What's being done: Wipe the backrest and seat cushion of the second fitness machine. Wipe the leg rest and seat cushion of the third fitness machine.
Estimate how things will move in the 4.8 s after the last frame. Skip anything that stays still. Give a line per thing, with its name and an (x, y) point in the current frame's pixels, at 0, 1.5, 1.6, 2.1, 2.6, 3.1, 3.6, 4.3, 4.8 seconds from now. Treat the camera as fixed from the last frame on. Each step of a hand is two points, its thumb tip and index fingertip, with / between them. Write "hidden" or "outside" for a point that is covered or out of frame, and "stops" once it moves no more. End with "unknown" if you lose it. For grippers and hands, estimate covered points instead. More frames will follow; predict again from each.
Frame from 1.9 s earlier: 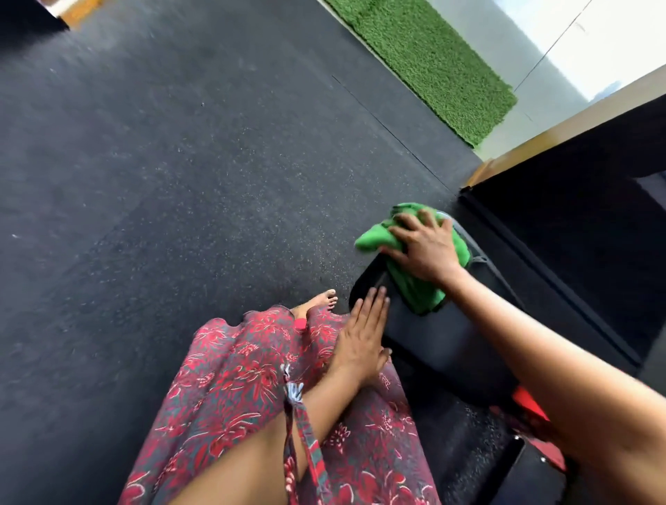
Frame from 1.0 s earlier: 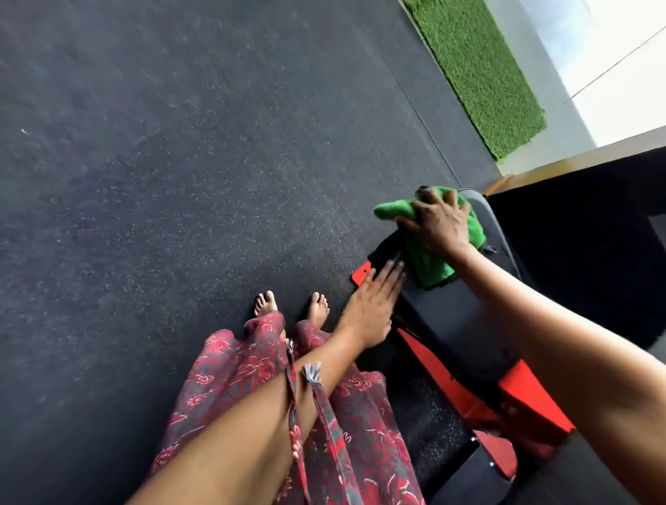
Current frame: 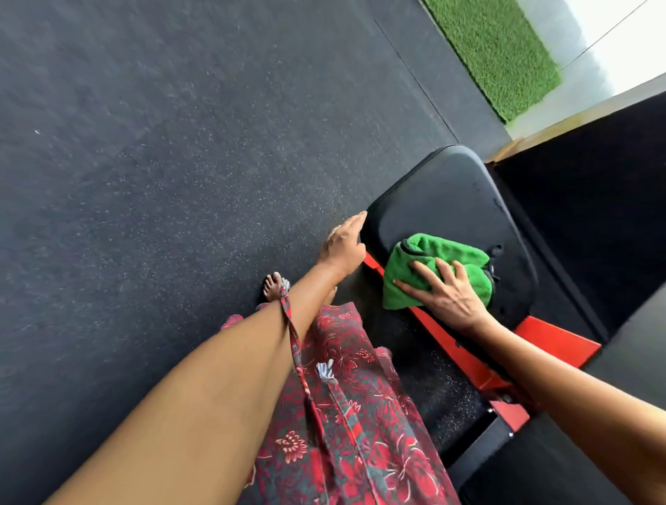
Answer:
green cleaning cloth: (437, 271) (487, 251) (477, 234) (513, 279) (477, 306) (410, 249) (403, 135) outside outside
left hand: (351, 246)/(359, 212) (441, 222)/(427, 187) (438, 212)/(432, 181) (438, 209)/(436, 173) (433, 216)/(437, 179) (474, 227)/(439, 228) (404, 64)/(393, 85) outside unknown
right hand: (427, 286)/(398, 273) (460, 229)/(476, 223) (445, 217)/(459, 203) (504, 254)/(528, 252) (476, 282)/(500, 287) (440, 227)/(438, 216) (437, 103)/(419, 110) outside unknown

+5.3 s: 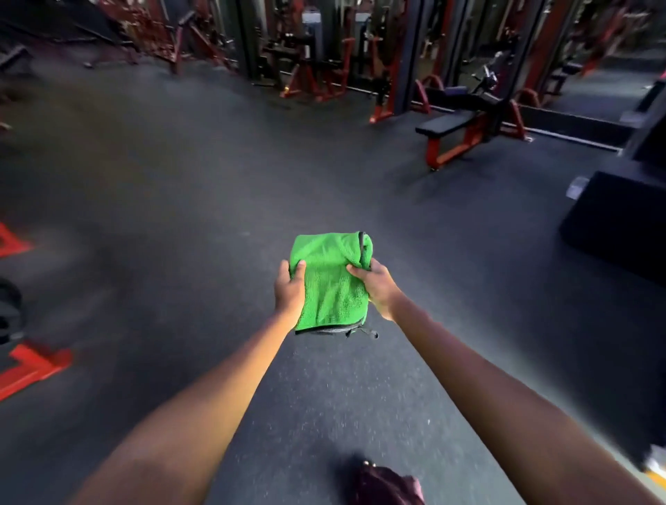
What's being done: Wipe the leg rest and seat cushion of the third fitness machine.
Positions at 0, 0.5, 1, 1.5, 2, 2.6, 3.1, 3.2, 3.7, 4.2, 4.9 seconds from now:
green cleaning cloth: (332, 281) (316, 192) (302, 134) (305, 109) (287, 89) (293, 71) (278, 63) (274, 64) (266, 55) (261, 47) (259, 42)
left hand: (302, 264)/(303, 271) (288, 182)/(284, 179) (288, 128)/(289, 124) (302, 115)/(294, 98) (285, 96)/(276, 82) (290, 76)/(285, 64) (275, 67)/(270, 56) (272, 68)/(266, 57) (264, 58)/(260, 48) (259, 50)/(255, 41) (257, 45)/(254, 37)
right hand: (347, 269)/(346, 261) (326, 181)/(323, 178) (312, 123)/(312, 121) (312, 102)/(311, 100) (293, 83)/(292, 81) (297, 66)/(297, 64) (281, 60)/(281, 59) (277, 61)/(277, 60) (270, 51)/(270, 50) (264, 45)/(264, 44) (262, 41)/(262, 40)

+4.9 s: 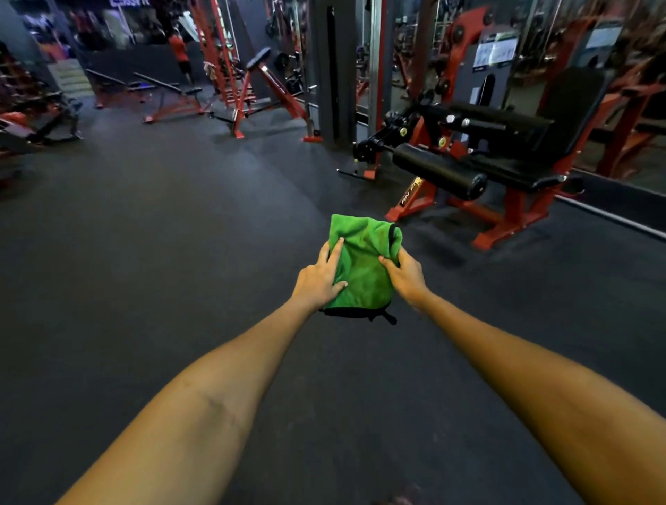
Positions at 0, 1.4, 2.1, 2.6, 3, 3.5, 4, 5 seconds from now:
green cleaning cloth: (363, 264) (387, 145) (411, 148) (412, 150) (413, 150) (428, 157) (430, 158) (409, 148)
left hand: (346, 283)/(339, 237) (379, 149)/(382, 133) (403, 153)/(412, 141) (401, 150)/(419, 140) (400, 153)/(417, 149) (398, 152)/(416, 151) (398, 152)/(416, 149) (401, 153)/(411, 159)
right hand: (381, 260)/(383, 244) (395, 143)/(399, 144) (408, 136)/(417, 143) (407, 142)/(418, 150) (408, 142)/(416, 149) (427, 150)/(438, 153) (430, 152)/(441, 155) (402, 143)/(407, 149)

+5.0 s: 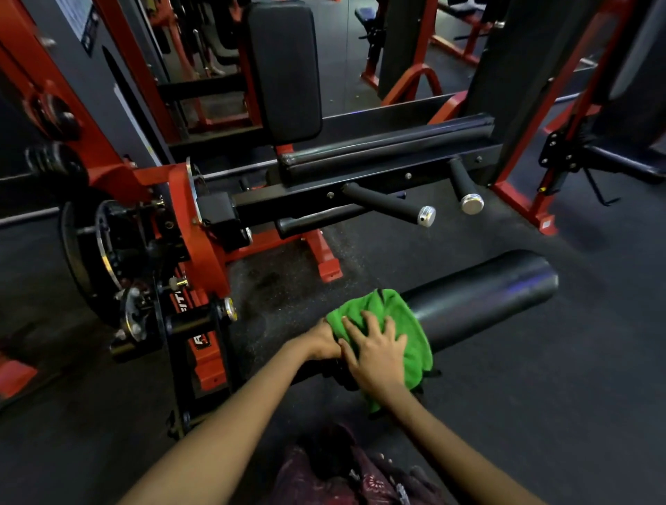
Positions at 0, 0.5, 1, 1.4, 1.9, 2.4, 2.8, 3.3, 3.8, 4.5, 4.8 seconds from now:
green cleaning cloth: (383, 339) (427, 329) (447, 319) (388, 340) (392, 347) (424, 329) (415, 331) (377, 348) (410, 338) (371, 354) (434, 330)
left hand: (353, 359)/(340, 331) (368, 376)/(333, 312) (367, 361)/(335, 310) (355, 363)/(343, 326) (359, 373)/(332, 323) (363, 377)/(324, 317) (353, 382)/(317, 322) (351, 353)/(346, 323) (367, 373)/(333, 312) (348, 357)/(343, 322) (360, 373)/(333, 315)
right hand: (342, 345)/(347, 336) (389, 314)/(397, 301) (415, 298)/(423, 283) (350, 334)/(354, 317) (355, 340)/(361, 327) (383, 312)/(396, 292) (381, 314)/(390, 294) (338, 340)/(344, 319) (383, 317)/(392, 294) (343, 343)/(347, 329) (410, 309)/(418, 287)

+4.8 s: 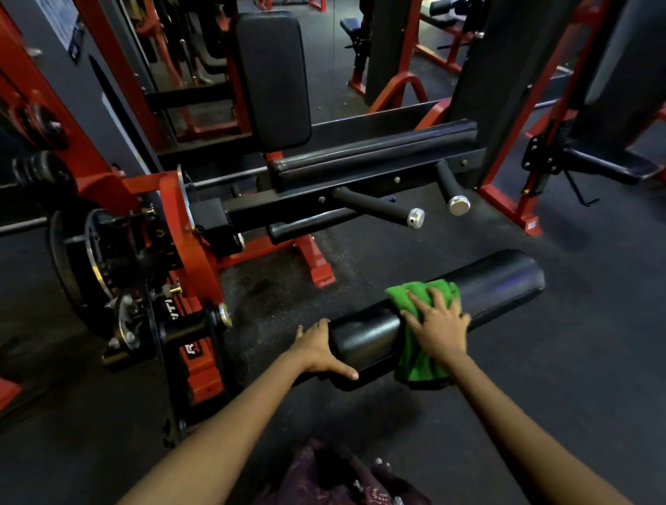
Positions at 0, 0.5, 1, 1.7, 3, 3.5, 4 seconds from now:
green cleaning cloth: (427, 329) (385, 346) (372, 350) (378, 349) (400, 339) (459, 308) (478, 299)
left hand: (356, 374)/(327, 318) (355, 396)/(325, 333) (351, 363)/(342, 314) (346, 397)/(332, 347) (371, 371)/(343, 313) (402, 344)/(364, 290) (407, 351)/(367, 302)
right hand: (403, 310)/(410, 288) (357, 339)/(360, 328) (342, 341)/(345, 327) (348, 340)/(350, 325) (371, 328)/(368, 308) (430, 289)/(431, 277) (456, 276)/(460, 265)

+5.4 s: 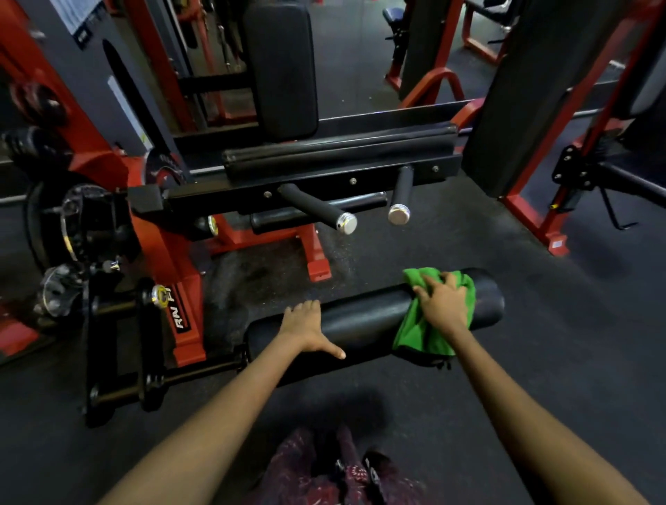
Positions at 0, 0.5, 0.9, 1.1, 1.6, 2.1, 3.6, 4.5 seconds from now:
green cleaning cloth: (436, 311) (376, 327) (443, 310) (375, 328) (461, 308) (400, 321) (373, 325) (419, 318)
left hand: (345, 354)/(316, 297) (339, 356)/(316, 302) (351, 333)/(322, 289) (346, 331)/(327, 302) (357, 354)/(324, 297) (340, 348)/(318, 295) (333, 351)/(312, 304) (327, 352)/(311, 296)
right hand: (417, 286)/(425, 275) (351, 303)/(354, 290) (420, 285)/(428, 276) (344, 308)/(348, 294) (441, 282)/(450, 272) (376, 296)/(381, 285) (347, 302)/(351, 290) (399, 294)/(410, 279)

